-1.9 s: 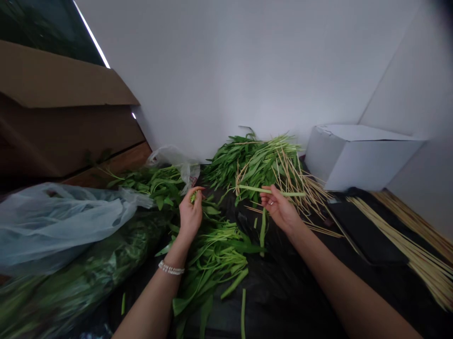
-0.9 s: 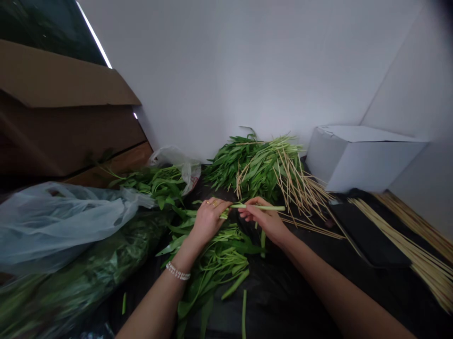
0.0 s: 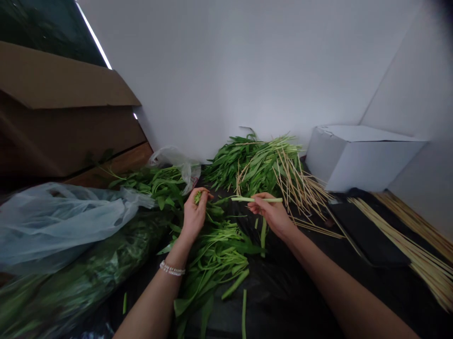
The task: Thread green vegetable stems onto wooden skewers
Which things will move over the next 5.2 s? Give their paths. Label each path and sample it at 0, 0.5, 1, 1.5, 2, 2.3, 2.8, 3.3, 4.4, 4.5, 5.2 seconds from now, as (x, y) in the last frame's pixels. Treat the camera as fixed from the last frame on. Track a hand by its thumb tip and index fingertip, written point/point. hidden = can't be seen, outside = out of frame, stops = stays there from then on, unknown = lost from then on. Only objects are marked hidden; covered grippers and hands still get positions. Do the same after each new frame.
thick pale green stem: (257, 200) (252, 211) (239, 213) (253, 213) (266, 213) (265, 213) (270, 217) (257, 219) (208, 184) (216, 232) hidden
short thick green stem piece: (263, 236) (263, 236) (263, 236) (263, 236) (263, 236) (271, 232) (270, 207) (251, 196) (208, 174) (223, 199) hidden
left hand: (204, 193)/(207, 193) (234, 214)/(238, 207) (233, 218)/(238, 212) (227, 209)/(230, 212) (241, 228)/(242, 221) (231, 212)/(239, 198) (226, 205)/(231, 202) (229, 203)/(233, 210) (218, 208)/(216, 213) (233, 246)/(224, 248) unknown
right hand: (255, 198)/(253, 198) (240, 212)/(241, 211) (243, 215)/(237, 208) (244, 212)/(240, 218) (260, 219)/(270, 222) (264, 220)/(267, 223) (260, 198)/(259, 202) (252, 201)/(254, 204) (239, 222)/(235, 228) (236, 232)/(233, 237) (234, 236)/(232, 238)

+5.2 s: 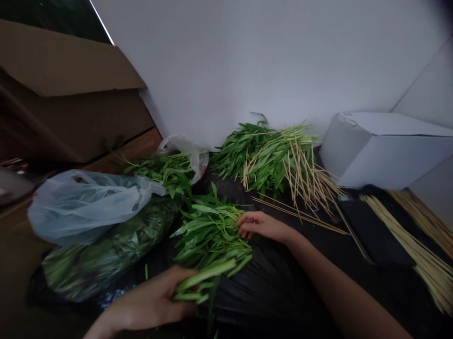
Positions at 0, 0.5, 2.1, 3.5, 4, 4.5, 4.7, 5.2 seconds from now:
bunch of water spinach: (161, 170) (161, 170) (166, 163) (123, 135) (134, 105) (152, 58) (227, 126) (225, 180)

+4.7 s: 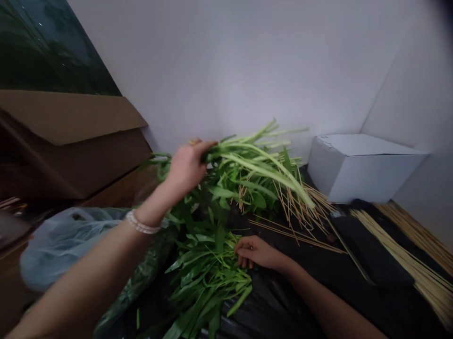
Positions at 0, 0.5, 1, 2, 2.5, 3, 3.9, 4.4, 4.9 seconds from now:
bunch of water spinach: (216, 165) (219, 208) stops
long thick water spinach stalk: hidden hidden hidden (244, 209) (262, 218) (254, 219) (261, 223) (263, 220) (263, 219)
left hand: (203, 158)/(216, 142) (215, 214)/(224, 192) (241, 261)/(242, 240) (214, 209)/(217, 204) (228, 217)/(234, 211) (207, 222)/(209, 219) (200, 218)/(201, 220) (223, 231)/(224, 234) (226, 234)/(219, 244)
right hand: (236, 253)/(235, 255) (234, 253)/(236, 255) (241, 242)/(241, 242) (259, 214)/(259, 207) (252, 218)/(250, 221) (259, 211)/(255, 218) (250, 222)/(247, 221) stops

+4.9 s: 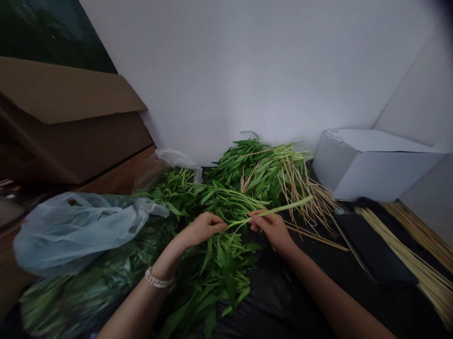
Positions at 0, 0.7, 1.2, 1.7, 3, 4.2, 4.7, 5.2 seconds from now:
long thick water spinach stalk: (268, 213) (265, 219) (269, 215) (274, 216) (268, 214) hidden (210, 207) (211, 212)
left hand: (228, 226)/(220, 236) (219, 218)/(221, 224) (209, 202)/(207, 197) (232, 226)/(236, 225) (238, 220)/(234, 213) (203, 194)/(204, 202) (224, 212)/(225, 203) (222, 214)/(225, 211)
right hand: (252, 217)/(249, 217) (248, 221)/(244, 217) (251, 218)/(247, 215) (250, 220)/(246, 216) (252, 219)/(252, 215) (278, 202)/(279, 204) (267, 212)/(263, 204) (265, 214)/(261, 213)

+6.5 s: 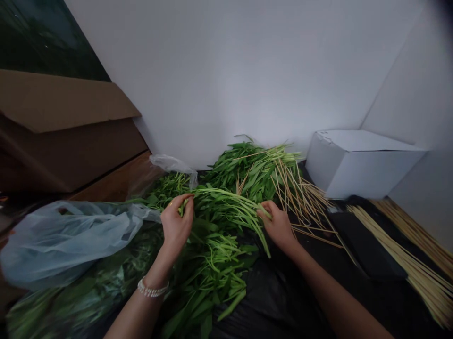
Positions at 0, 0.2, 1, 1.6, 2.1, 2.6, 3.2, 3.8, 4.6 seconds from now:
long thick water spinach stalk: (182, 206) (175, 205) (185, 210) (183, 215) (201, 223) (204, 221) (177, 204) (212, 226) (185, 208)
branched water spinach stalk: (230, 194) (229, 191) (245, 203) (239, 204) (238, 210) (240, 211) (245, 206) (244, 214) (241, 214)
left hand: (191, 200)/(194, 196) (184, 198)/(187, 194) (195, 203)/(198, 202) (194, 206)/(197, 205) (202, 214)/(212, 205) (206, 217)/(212, 213) (184, 198)/(188, 198) (218, 218)/(225, 210) (194, 202)/(198, 203)
right hand: (260, 211)/(260, 211) (255, 214)/(254, 209) (268, 200)/(261, 202) (266, 201)/(260, 205) (264, 202)/(258, 208) (261, 205)/(255, 207) (267, 200)/(262, 205) (259, 206)/(252, 211) (258, 209)/(252, 212)

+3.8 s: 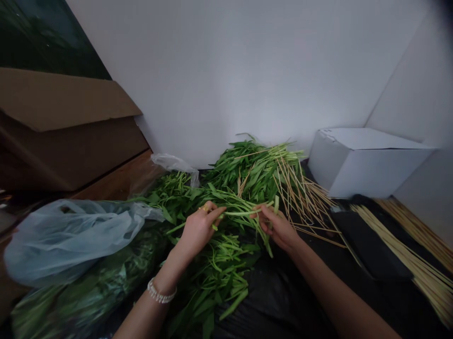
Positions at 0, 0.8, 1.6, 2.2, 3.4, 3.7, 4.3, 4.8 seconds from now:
long thick water spinach stalk: (214, 225) (187, 207) (228, 230) (218, 214) hidden hidden hidden hidden
branched water spinach stalk: (246, 213) (243, 213) (248, 221) (274, 215) hidden hidden hidden hidden
leafy water spinach stalk: hidden hidden hidden hidden (225, 187) (225, 192) (230, 207) (230, 205)
left hand: (220, 217)/(227, 209) (196, 200)/(200, 202) (228, 225)/(231, 223) (228, 212)/(229, 220) (218, 223)/(219, 217) (178, 219)/(169, 196) (212, 209)/(215, 207) (186, 199)/(190, 200)
right hand: (261, 205)/(254, 210) (260, 208)/(254, 211) (248, 221)/(240, 220) (269, 202)/(267, 214) (259, 213)/(260, 217) (257, 215)/(258, 219) (252, 222)/(250, 225) (252, 221)/(253, 227)

